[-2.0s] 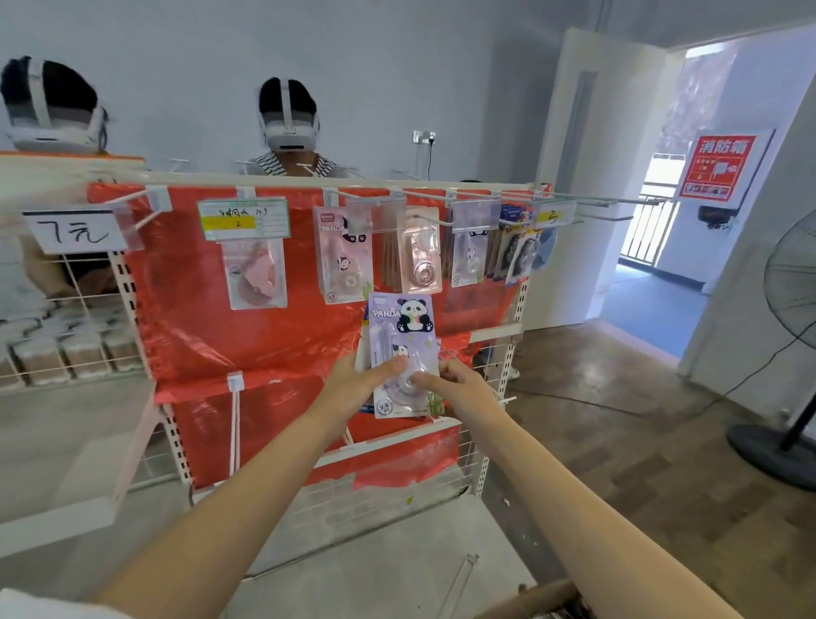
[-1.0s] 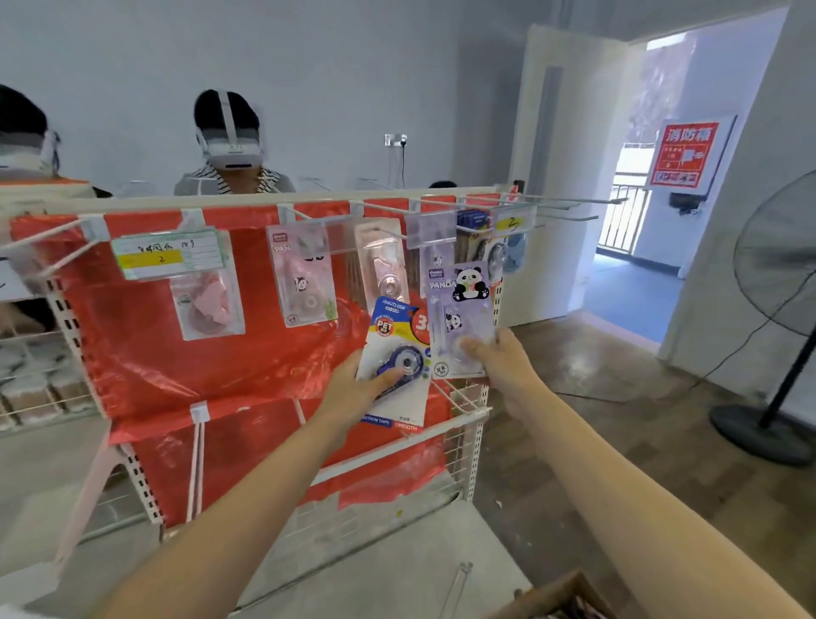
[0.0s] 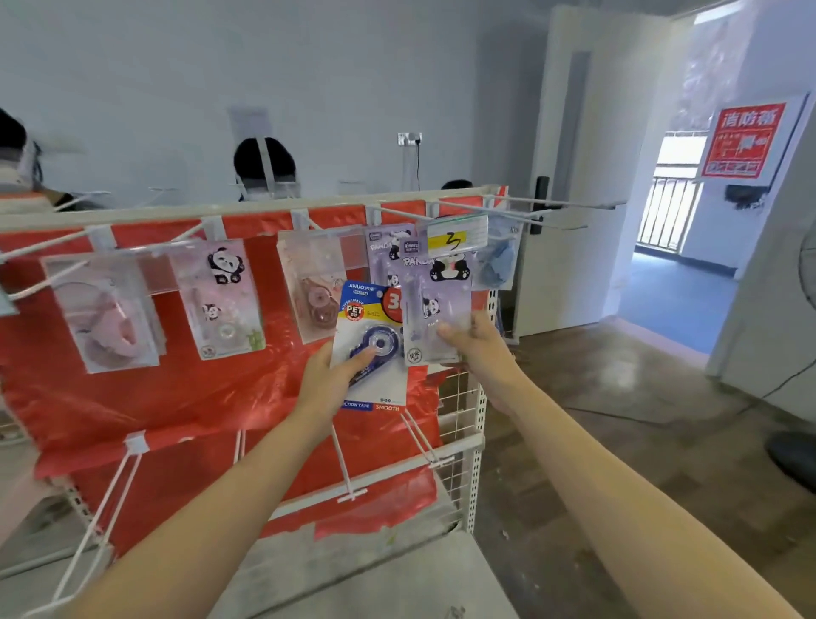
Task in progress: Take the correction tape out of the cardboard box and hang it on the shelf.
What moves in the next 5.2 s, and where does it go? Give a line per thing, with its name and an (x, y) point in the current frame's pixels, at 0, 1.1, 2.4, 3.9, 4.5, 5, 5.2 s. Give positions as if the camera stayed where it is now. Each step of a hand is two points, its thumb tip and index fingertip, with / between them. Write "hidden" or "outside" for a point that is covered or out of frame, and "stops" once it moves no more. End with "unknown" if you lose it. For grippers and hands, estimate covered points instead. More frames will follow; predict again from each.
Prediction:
purple panda correction tape pack: (437, 306) (396, 271) (387, 276) stops
dark blue correction tape pack with red 36 label: (371, 346) (308, 366) (130, 425) outside outside outside outside
left hand: (374, 349)/(370, 335) (320, 362)/(310, 356) (82, 459)/(84, 444) outside outside outside outside
right hand: (430, 325)/(444, 324) (398, 290)/(415, 288) (176, 429)/(177, 418) outside outside outside outside

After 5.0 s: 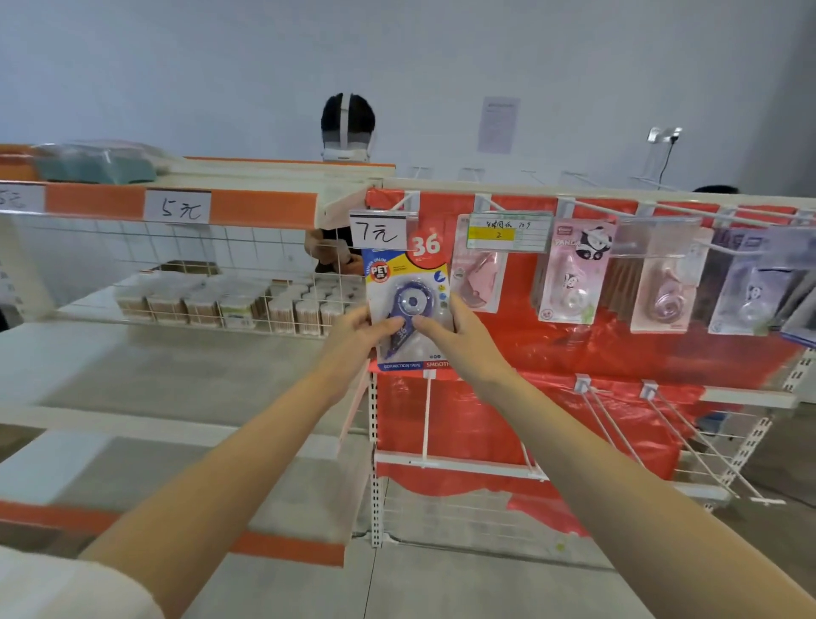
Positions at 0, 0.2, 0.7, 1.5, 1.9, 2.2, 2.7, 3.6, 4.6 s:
dark blue correction tape pack with red 36 label: (409, 299) (405, 291) (408, 290) (411, 259) stops
left hand: (400, 320)/(402, 315) (399, 309)/(404, 302) (410, 333)/(406, 333) (374, 341)/(371, 330) (380, 358)/(380, 344) (481, 409)/(483, 394) (693, 507)/(695, 497) outside outside
right hand: (411, 313)/(415, 300) (408, 300)/(413, 298) (416, 301)/(427, 311) (415, 269)/(431, 278) (421, 303)/(439, 298) (500, 370)/(509, 356) (747, 506)/(752, 486) outside outside

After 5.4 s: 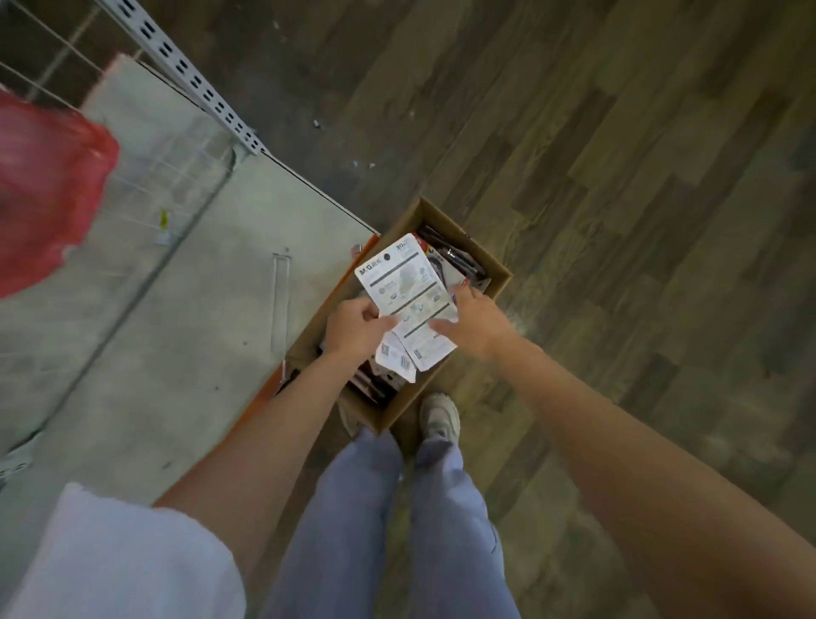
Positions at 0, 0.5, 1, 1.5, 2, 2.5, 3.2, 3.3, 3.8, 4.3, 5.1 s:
pink panda correction tape pack: (393, 352) (299, 255) outside hidden hidden hidden hidden hidden hidden hidden hidden
light blue correction tape pack: (411, 300) (408, 207) (76, 323) hidden hidden hidden hidden hidden hidden hidden hidden
left hand: (397, 317)/(385, 324) (257, 252)/(273, 254) outside unknown
right hand: (428, 319)/(449, 281) (413, 231)/(434, 222) outside unknown

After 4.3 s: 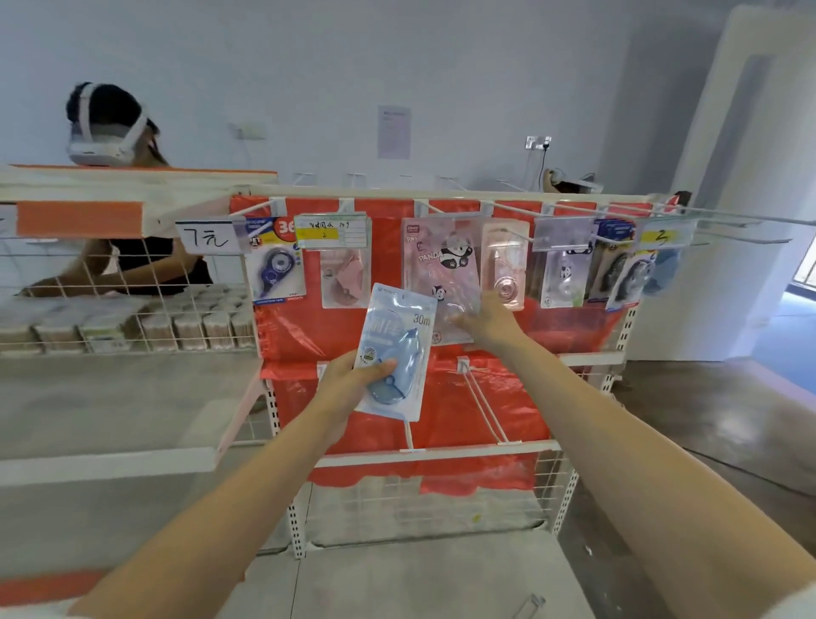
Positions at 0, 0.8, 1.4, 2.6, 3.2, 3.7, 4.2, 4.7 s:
pink panda correction tape pack: (449, 283) (430, 266) (438, 266) (427, 270) stops
light blue correction tape pack: (395, 352) (381, 344) (416, 338) (510, 352) (648, 349) (756, 293) (772, 290) (714, 280)
left hand: (396, 364)/(396, 357) (394, 355)/(382, 352) (426, 345)/(419, 341) (508, 358)/(507, 353) (649, 367)/(644, 376) (733, 367)/(725, 360) (742, 357)/(738, 354) (680, 345)/(677, 338)
right hand: (452, 318)/(467, 303) (444, 288)/(459, 277) (471, 282)/(480, 272) (538, 363)/(541, 360) (648, 370)/(673, 348) (759, 316)/(786, 302) (784, 306)/(798, 298) (725, 297)/(741, 284)

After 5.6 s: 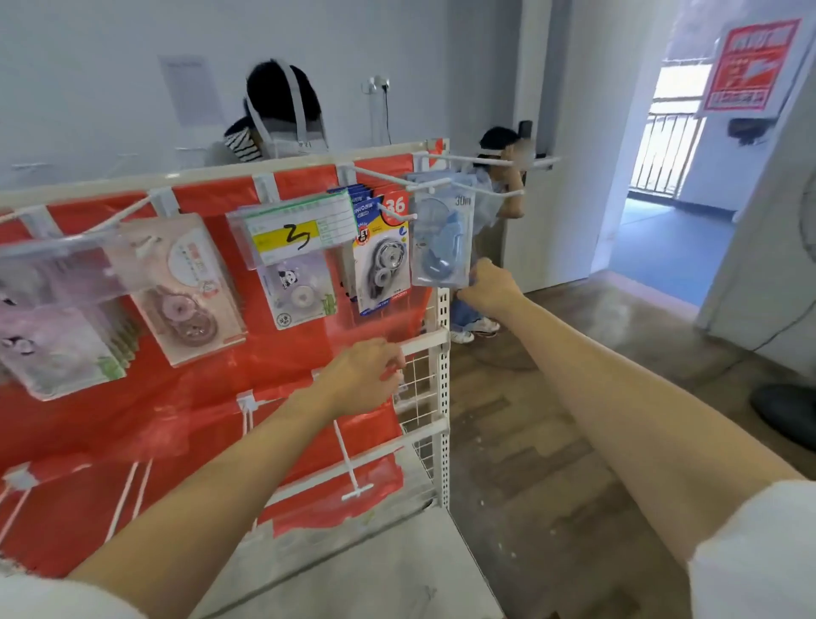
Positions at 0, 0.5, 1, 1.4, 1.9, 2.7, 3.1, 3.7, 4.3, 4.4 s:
lavender correction tape pack: hidden hidden hidden hidden outside outside outside outside (411, 520) (409, 501)
lavender correction tape pack: hidden hidden hidden hidden outside outside outside outside (405, 580) (413, 579)
left hand: (396, 372)/(399, 370) (462, 454)/(466, 448) outside outside outside outside outside outside (391, 544)/(422, 522) (411, 536)/(422, 512)
right hand: (463, 280)/(470, 264) (495, 425)/(497, 406) outside outside outside outside outside outside/(489, 586) (387, 573)/(392, 544) (404, 523)/(395, 529)

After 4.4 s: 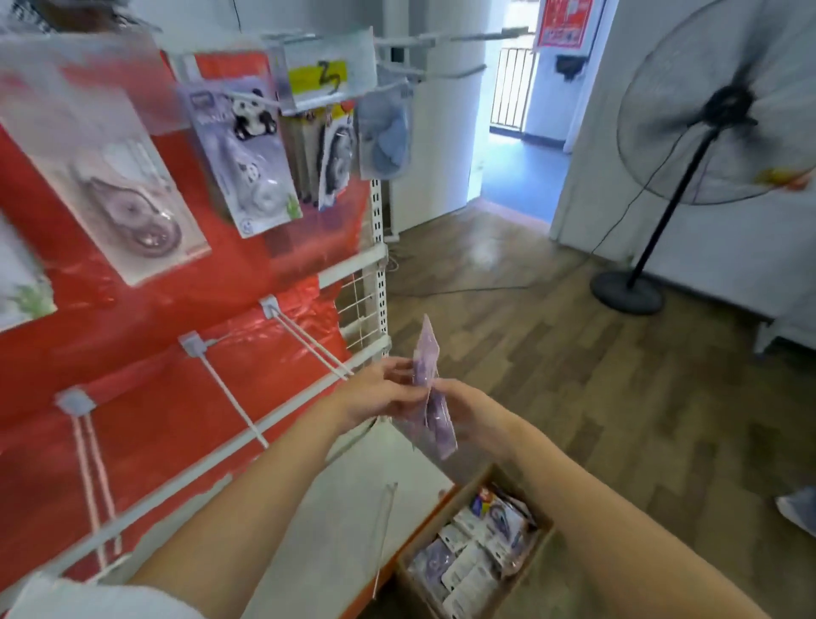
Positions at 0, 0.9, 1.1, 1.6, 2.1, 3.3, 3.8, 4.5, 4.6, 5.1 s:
lavender correction tape pack: (425, 361) (312, 285) (303, 292) (315, 320) (449, 372) outside outside outside outside outside
lavender correction tape pack: (440, 419) (387, 280) (388, 275) (368, 307) (481, 443) outside outside outside outside outside
left hand: (428, 391)/(428, 375) (329, 271)/(316, 287) (312, 281)/(303, 286) (326, 265)/(347, 288) (448, 366)/(423, 352) outside outside outside outside outside
right hand: (422, 381)/(409, 394) (368, 288)/(372, 273) (374, 280)/(383, 270) (362, 303)/(363, 299) (465, 355)/(434, 372) outside outside outside outside outside

